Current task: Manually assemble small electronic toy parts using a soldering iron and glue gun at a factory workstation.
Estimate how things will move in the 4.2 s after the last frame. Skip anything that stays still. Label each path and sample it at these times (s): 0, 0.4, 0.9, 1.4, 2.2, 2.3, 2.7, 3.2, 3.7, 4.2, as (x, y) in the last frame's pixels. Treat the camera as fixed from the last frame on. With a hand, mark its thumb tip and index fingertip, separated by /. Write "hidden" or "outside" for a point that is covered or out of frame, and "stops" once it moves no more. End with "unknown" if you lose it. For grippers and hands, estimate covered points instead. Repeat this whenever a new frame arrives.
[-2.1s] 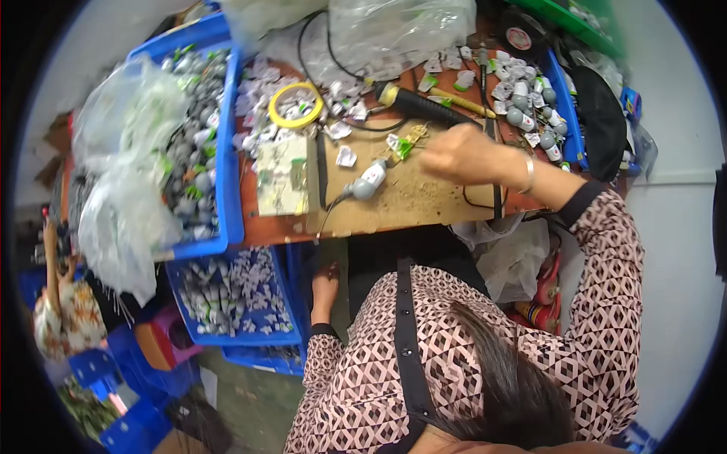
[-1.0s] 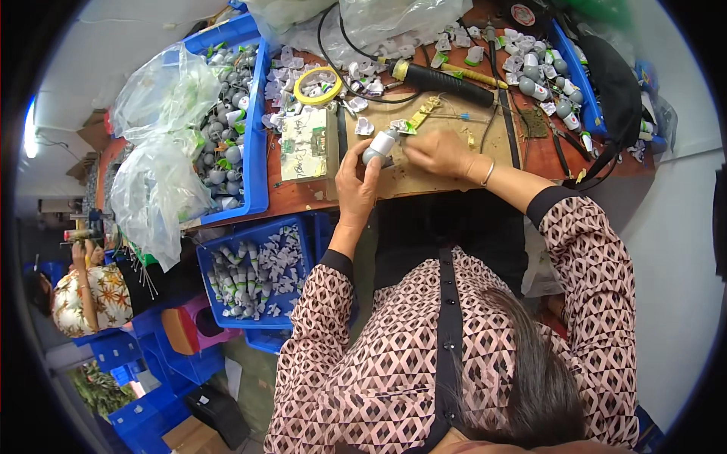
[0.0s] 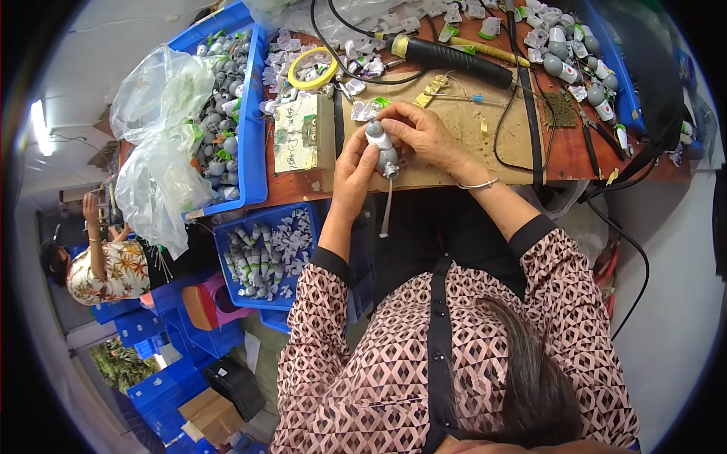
grey and white toy arm with wire: (381, 141) (380, 142) (357, 136) (383, 154) (354, 164) (350, 164) (328, 180) (347, 184) (356, 183) (368, 186)
left hand: (375, 146)/(376, 125) (371, 146)/(377, 126) (337, 138)/(355, 118) (367, 152)/(378, 133) (345, 162)/(352, 139) (339, 165)/(347, 140) (318, 187)/(323, 159) (335, 193)/(339, 164) (346, 191)/(346, 162) (348, 184)/(358, 165)
right hand: (383, 124)/(379, 123) (385, 128)/(379, 126) (394, 156)/(392, 155) (410, 137)/(408, 133) (389, 166)/(386, 163) (389, 168)/(384, 164) (378, 139)/(375, 132) (368, 154)/(368, 148) (365, 175)/(359, 167) (370, 165)/(363, 149)

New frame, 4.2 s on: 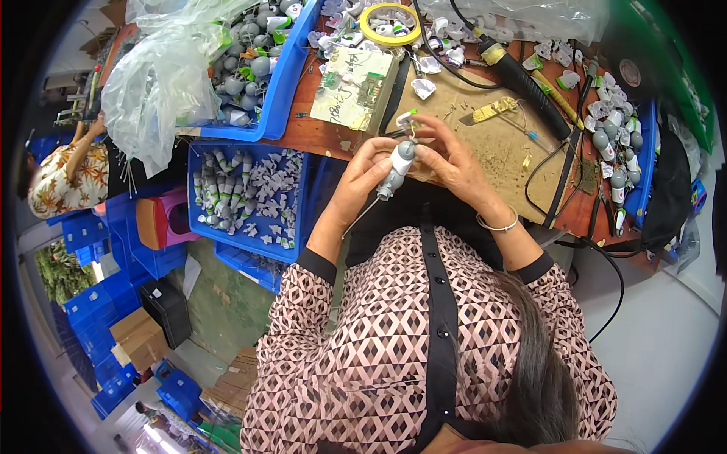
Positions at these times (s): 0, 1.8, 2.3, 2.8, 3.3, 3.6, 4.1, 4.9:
grey and white toy arm with wire: (400, 163) (399, 151) (394, 154) (438, 122) (452, 124) (442, 141) (441, 148) (435, 146)
left hand: (387, 158)/(397, 139) (407, 168)/(405, 140) (404, 164)/(404, 141) (431, 126)/(427, 108) (413, 109)/(424, 92) (407, 113)/(425, 105) (425, 132)/(431, 111) (432, 140)/(430, 109)
right hand: (418, 148)/(413, 127) (426, 144)/(414, 126) (415, 134)/(402, 116) (431, 151)/(449, 106) (484, 137)/(449, 115) (452, 165)/(451, 122) (451, 171)/(448, 130) (437, 167)/(442, 139)

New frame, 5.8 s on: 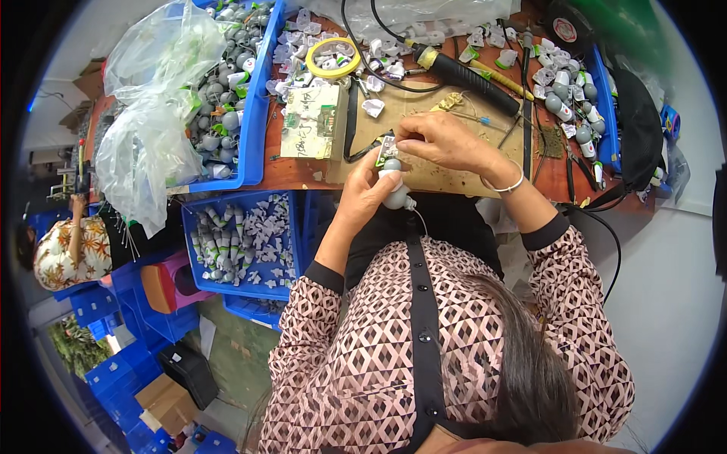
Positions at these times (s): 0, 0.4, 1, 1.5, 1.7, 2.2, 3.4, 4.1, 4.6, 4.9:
grey and white toy arm with wire: (392, 182) (389, 185) (385, 186) (384, 186) (385, 187) (368, 184) (377, 172) (381, 174) (374, 154) (365, 174)
white and purple toy hand piece: hidden hidden hidden hidden hidden hidden (379, 109) (387, 118) (341, 101) (333, 124)
left hand: (399, 173)/(396, 146) (392, 173)/(398, 151) (389, 165)/(395, 152) (389, 166)/(391, 146) (388, 164)/(394, 150) (363, 153)/(373, 151) (370, 143)/(385, 144) (378, 143)/(387, 146) (350, 134)/(364, 119) (365, 164)/(358, 142)
right hand: (403, 143)/(409, 137) (395, 148)/(398, 141) (391, 148)/(395, 135) (390, 155)/(391, 146) (389, 157)/(389, 150) (385, 141)/(382, 131) (376, 127)/(377, 113) (379, 130)/(381, 113) (380, 174)/(388, 153) (383, 157)/(391, 148)

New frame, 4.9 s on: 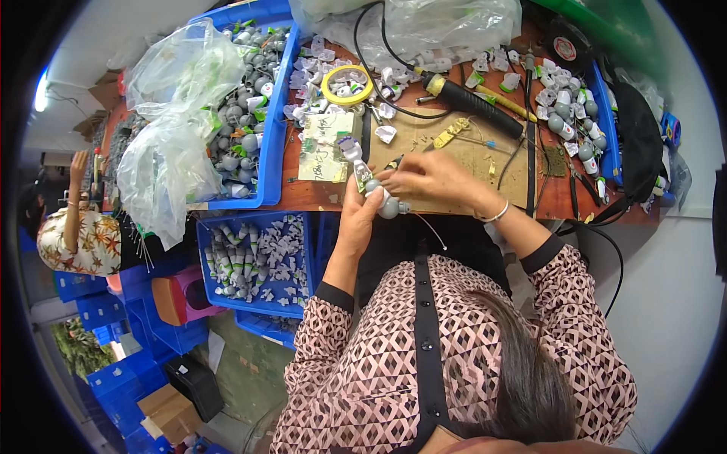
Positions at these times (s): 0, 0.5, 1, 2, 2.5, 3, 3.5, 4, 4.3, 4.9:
grey and white toy arm with wire: (379, 196) (382, 201) (383, 203) (398, 185) (405, 183) (398, 177) (392, 172) (396, 196) (390, 197) (376, 195)
white and purple toy hand piece: (350, 149) (357, 154) (359, 156) (387, 137) (390, 134) (385, 135) (381, 137) (375, 139) (365, 139) (358, 143)
white and green plastic shell cover: hidden hidden hidden hidden hidden hidden (291, 82) (324, 115) (343, 136) (378, 174)
left hand: (379, 188)/(373, 166) (381, 195)/(378, 172) (383, 197)/(380, 174) (405, 180)/(404, 157) (406, 177)/(404, 152) (423, 193)/(421, 165) (402, 176)/(398, 149) (398, 188)/(397, 164) (391, 188)/(387, 164) (387, 188)/(371, 161)
right hand: (397, 181)/(404, 172) (390, 69)/(392, 66) (356, 114)/(358, 110) unknown

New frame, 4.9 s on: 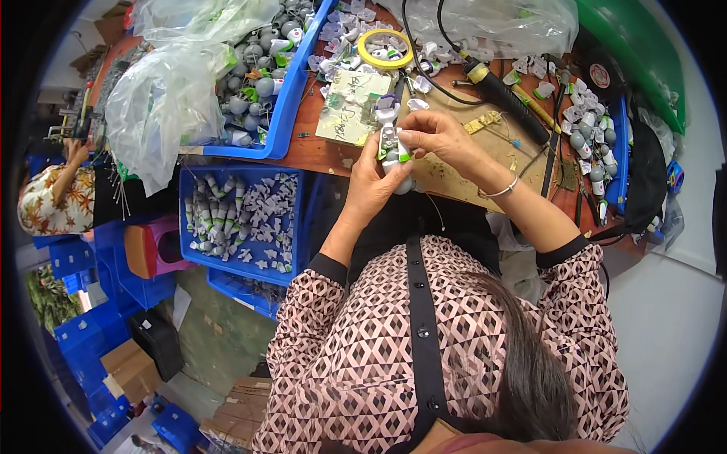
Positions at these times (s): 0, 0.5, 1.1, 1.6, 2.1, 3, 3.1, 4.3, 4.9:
grey and white toy arm with wire: (395, 167) (402, 169) (407, 171) (431, 174) (415, 176) (403, 192) (403, 191) (408, 180) (409, 216)
white and purple toy hand piece: (387, 109) (399, 110) (409, 111) (438, 122) (457, 153) (439, 179) (438, 177) (449, 158) (427, 152)
white and green plastic shell cover: (403, 145) (409, 147) (414, 148) (429, 157) (426, 167) (414, 185) (414, 183) (418, 172) (417, 187)
left hand: (410, 162)/(396, 131) (418, 165)/(396, 131) (422, 168)/(399, 128) (433, 174)/(416, 123) (426, 181)/(432, 146) (421, 190)/(410, 182) (422, 189)/(411, 180) (432, 175)/(425, 166) (420, 178)/(424, 196)
right hand: (400, 135)/(397, 136) (410, 139)/(408, 135) (413, 141)/(412, 137) (430, 145)/(414, 144) (443, 156)/(443, 144) (434, 190)/(436, 174) (433, 189)/(435, 172) (443, 165)/(438, 150) (431, 157)/(422, 164)

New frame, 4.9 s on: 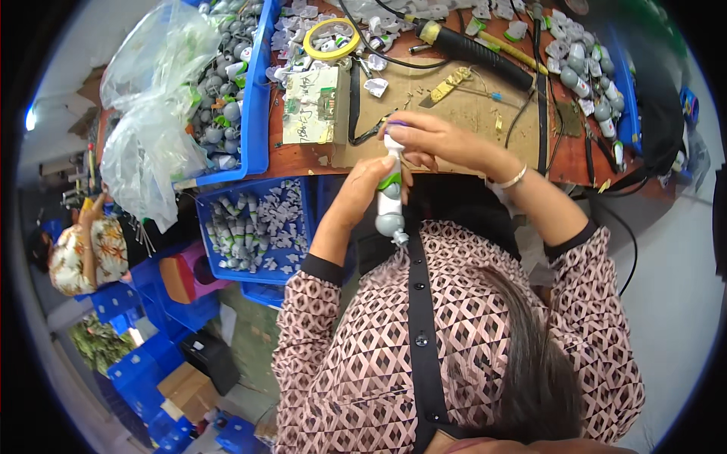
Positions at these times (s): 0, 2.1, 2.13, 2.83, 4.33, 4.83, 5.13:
white and purple toy hand piece: (394, 132) (378, 128) (379, 128) (424, 161) (364, 136) (369, 134) (371, 130)
white and green plastic shell cover: (392, 170) (384, 166) (385, 166) (395, 178) (373, 171) (379, 166) (381, 162)
black corded electric screwdriver: (477, 54) (477, 54) (477, 54) (477, 54) (461, 41) (432, 37) (436, 36)
left hand: (394, 160)/(406, 177) (371, 154)/(395, 170) (371, 154)/(396, 170) (402, 179)/(393, 172) (357, 160)/(383, 172) (365, 156)/(389, 167) (368, 151)/(394, 161)
right hand: (394, 136)/(393, 146) (375, 129)/(373, 141) (376, 129)/(373, 141) (416, 167)/(413, 161) (431, 7)/outside (411, 28)/outside (414, 25)/outside

